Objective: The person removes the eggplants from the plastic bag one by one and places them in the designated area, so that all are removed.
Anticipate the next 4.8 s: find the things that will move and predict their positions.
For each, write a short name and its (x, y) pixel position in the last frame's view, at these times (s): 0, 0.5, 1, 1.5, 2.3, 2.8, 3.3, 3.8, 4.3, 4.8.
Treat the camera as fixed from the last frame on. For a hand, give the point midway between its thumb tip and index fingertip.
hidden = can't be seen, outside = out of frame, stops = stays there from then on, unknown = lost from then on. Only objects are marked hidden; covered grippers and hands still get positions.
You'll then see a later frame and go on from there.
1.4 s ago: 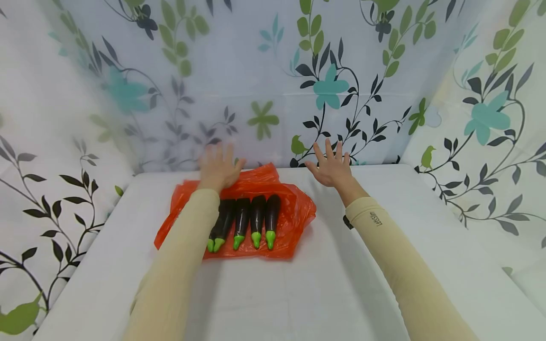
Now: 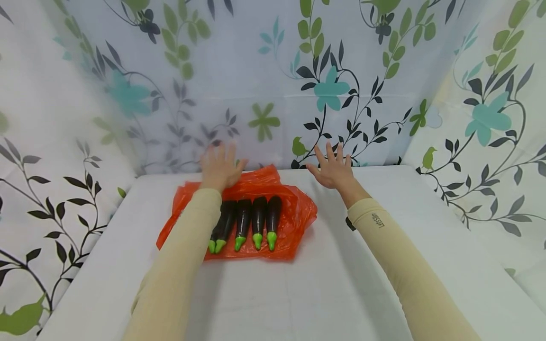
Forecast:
left hand: (236, 150) (236, 151) (236, 151) (243, 158) (235, 216) (208, 230) (194, 226) (173, 232) stops

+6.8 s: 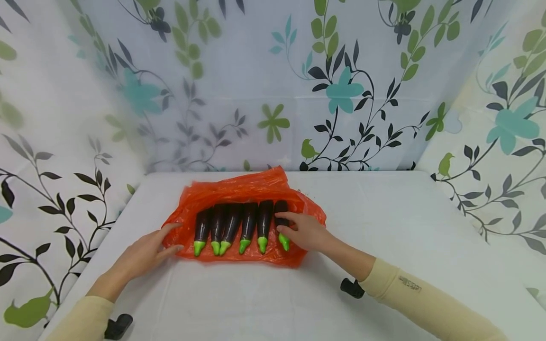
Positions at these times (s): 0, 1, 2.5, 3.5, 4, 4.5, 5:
dark purple eggplant with green stem: (282, 223) (295, 208) (334, 183) (328, 198) (326, 198) stops
right hand: (272, 223) (288, 213) (325, 183) (320, 196) (318, 197) (320, 195) (325, 186)

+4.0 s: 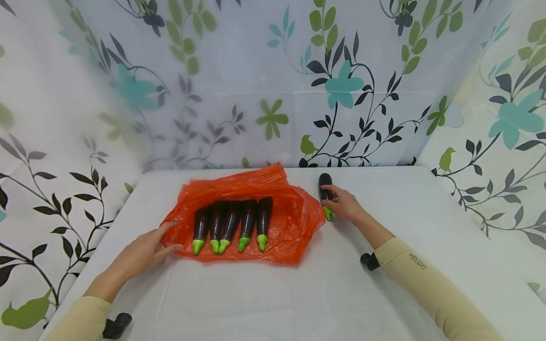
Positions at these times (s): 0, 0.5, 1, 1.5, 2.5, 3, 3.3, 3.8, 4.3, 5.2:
right hand: (318, 194) (320, 192) (324, 183) (315, 179) (283, 191) (268, 203) (262, 207) (259, 212) (258, 215) (254, 217)

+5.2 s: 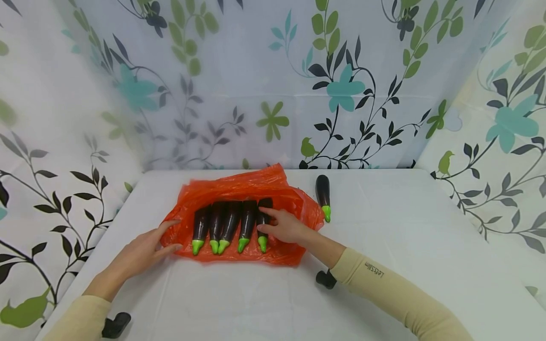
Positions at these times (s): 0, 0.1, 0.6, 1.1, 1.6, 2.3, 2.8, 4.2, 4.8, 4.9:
dark purple eggplant with green stem: (264, 223) (264, 223) (268, 221) (270, 222) (272, 224) (299, 200) (323, 187) (342, 188) (340, 191) (340, 192)
right hand: (254, 218) (255, 218) (257, 215) (260, 216) (263, 220) (293, 196) (317, 180) (336, 182) stops

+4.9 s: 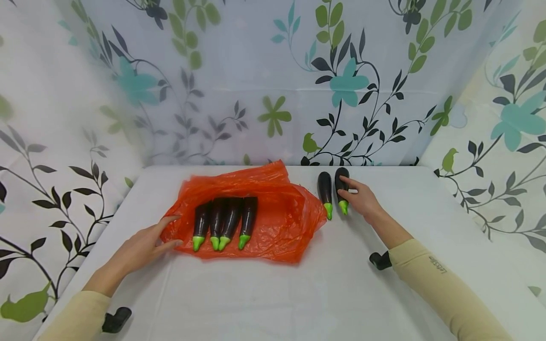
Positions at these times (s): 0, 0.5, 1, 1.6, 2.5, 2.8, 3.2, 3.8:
right hand: (335, 183) (334, 187) (331, 189) (330, 189) (336, 177) (330, 175) (312, 177) (292, 184)

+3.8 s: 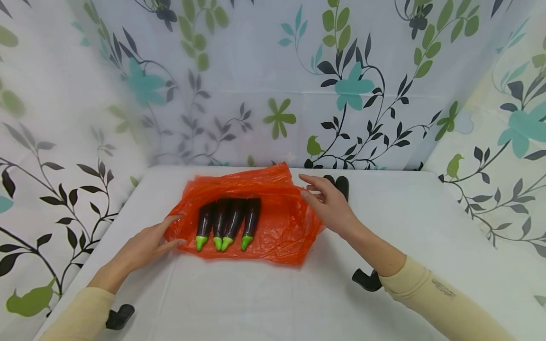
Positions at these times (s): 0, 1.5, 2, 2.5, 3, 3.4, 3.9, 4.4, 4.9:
dark purple eggplant with green stem: (251, 222) (251, 222) (251, 222) (251, 222) (251, 222) (254, 223) (261, 222) (265, 228) (265, 235)
right hand: (296, 185) (253, 210) (247, 212) (246, 215) (243, 218) (244, 218) (250, 216) (256, 224) (257, 234)

